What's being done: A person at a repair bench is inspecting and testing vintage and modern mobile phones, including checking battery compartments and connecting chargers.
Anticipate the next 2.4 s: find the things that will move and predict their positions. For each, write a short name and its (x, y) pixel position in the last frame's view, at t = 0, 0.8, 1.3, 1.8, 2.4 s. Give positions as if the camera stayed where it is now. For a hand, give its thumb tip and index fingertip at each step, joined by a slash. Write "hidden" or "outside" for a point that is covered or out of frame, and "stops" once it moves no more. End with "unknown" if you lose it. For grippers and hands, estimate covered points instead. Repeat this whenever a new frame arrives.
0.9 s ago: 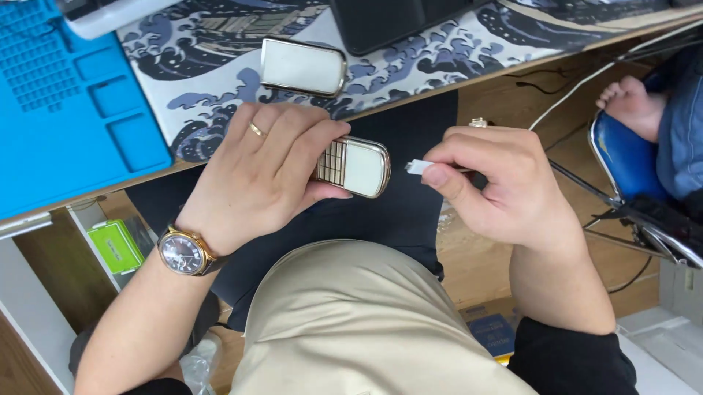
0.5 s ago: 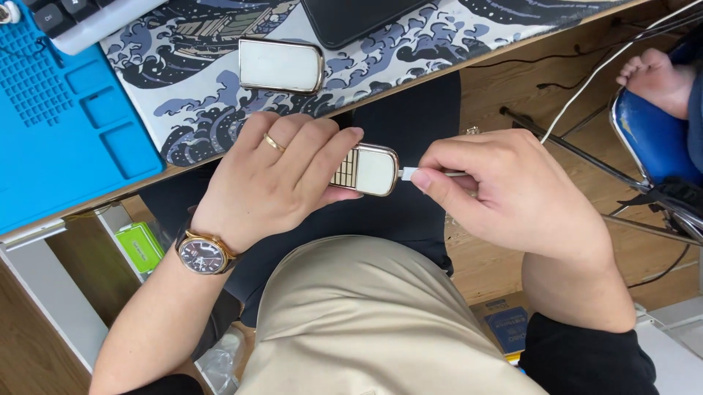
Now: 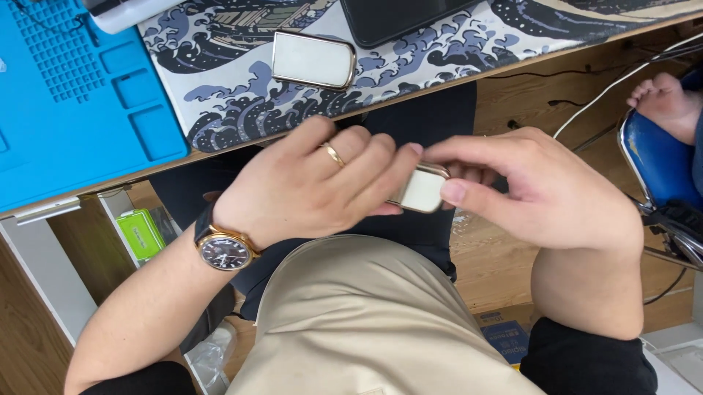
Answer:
gold and white keypad phone: (404, 187) (366, 3) (370, 30) (372, 31) (366, 34)
white charging cable: (425, 152) (412, 100) (407, 114) (407, 116) (400, 121)
left hand: (410, 210)/(410, 147) (336, 84)/outside (311, 90)/(325, 36) (306, 99)/(305, 13) (298, 95)/(306, 7)
right hand: (441, 191)/(416, 163) (369, 32)/outside (378, 38)/(355, 24) (377, 39)/(348, 3) (382, 38)/(348, 15)

